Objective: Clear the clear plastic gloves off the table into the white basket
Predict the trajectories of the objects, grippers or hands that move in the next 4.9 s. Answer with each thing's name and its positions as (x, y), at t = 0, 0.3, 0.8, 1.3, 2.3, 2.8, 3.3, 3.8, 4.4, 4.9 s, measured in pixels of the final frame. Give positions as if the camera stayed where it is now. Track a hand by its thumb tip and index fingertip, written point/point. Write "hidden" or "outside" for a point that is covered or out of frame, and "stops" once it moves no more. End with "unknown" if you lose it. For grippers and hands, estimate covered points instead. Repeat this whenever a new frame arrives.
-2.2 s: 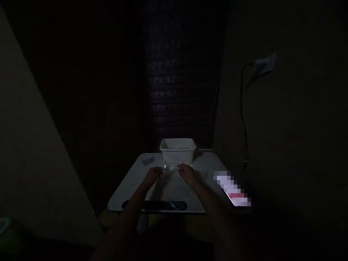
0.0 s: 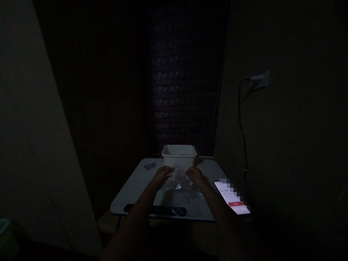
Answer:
clear plastic glove: (178, 179) (181, 182) (185, 184) (183, 183) (183, 198) stops
clear plastic glove: (150, 165) (150, 165) (150, 165) (150, 165) (155, 166) (175, 173) (185, 167) (185, 173) (183, 172) (187, 181)
left hand: (173, 170)/(172, 171) (176, 169)/(172, 166) (183, 171)/(181, 173) (175, 172)/(173, 174) (158, 171)/(155, 172) (169, 173)/(168, 174) (182, 169)/(182, 168) (181, 170)/(180, 168) (183, 174)/(182, 175) (184, 172)/(182, 172)
right hand: (187, 173)/(186, 174) (191, 169)/(191, 170) (193, 169)/(195, 162) (196, 169)/(196, 162) (190, 172)/(188, 165) (184, 176)/(181, 172) (187, 167)/(187, 171) (189, 168)/(189, 171) (187, 171)/(185, 172) (192, 173)/(190, 173)

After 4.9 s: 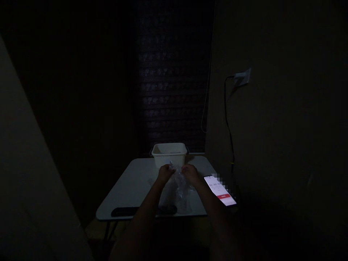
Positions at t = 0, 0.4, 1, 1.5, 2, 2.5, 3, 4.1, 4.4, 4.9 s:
clear plastic glove: (178, 179) (175, 177) (169, 181) (178, 182) (174, 183) (174, 182) (178, 180) (177, 179) (176, 180) (173, 183)
left hand: (175, 171)/(174, 171) (170, 169)/(170, 169) (160, 166)/(157, 162) (165, 174)/(162, 176) (161, 171)/(162, 165) (172, 171)/(171, 173) (166, 172)/(165, 174) (166, 165)/(167, 165) (161, 168)/(165, 165) unknown
right hand: (183, 170)/(181, 171) (182, 167)/(184, 168) (181, 173)/(181, 175) (194, 168)/(195, 172) (188, 166)/(186, 168) (176, 175)/(176, 173) (189, 167)/(188, 169) (191, 160)/(190, 162) (189, 168)/(187, 167) (186, 200)/(179, 196)

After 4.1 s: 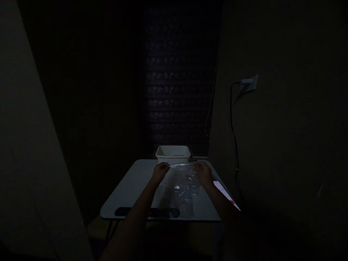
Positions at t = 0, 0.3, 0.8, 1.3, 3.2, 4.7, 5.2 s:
clear plastic glove: (181, 182) (180, 183) (177, 185) (175, 186) (176, 185) (144, 187) (142, 185)
right hand: (195, 164)/(194, 166) (192, 172)/(191, 170) (189, 204)/(181, 199) (188, 175)/(183, 170) unknown

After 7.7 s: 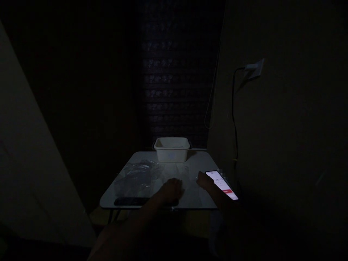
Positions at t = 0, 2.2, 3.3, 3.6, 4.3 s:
left hand: (182, 191)/(181, 185) (172, 196)/(171, 186) (171, 203)/(171, 182) (174, 198)/(172, 183) unknown
right hand: (196, 181)/(197, 178) (192, 184)/(187, 180) (191, 183)/(188, 180) stops

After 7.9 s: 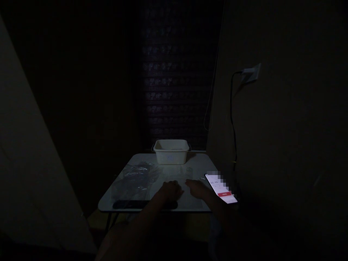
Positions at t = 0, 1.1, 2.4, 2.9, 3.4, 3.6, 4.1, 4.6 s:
left hand: (183, 192)/(180, 191) (181, 190)/(177, 192) (181, 202)/(179, 199) unknown
right hand: (192, 190)/(185, 186) (197, 187)/(191, 185) (198, 195)/(190, 191) (196, 192)/(190, 188) stops

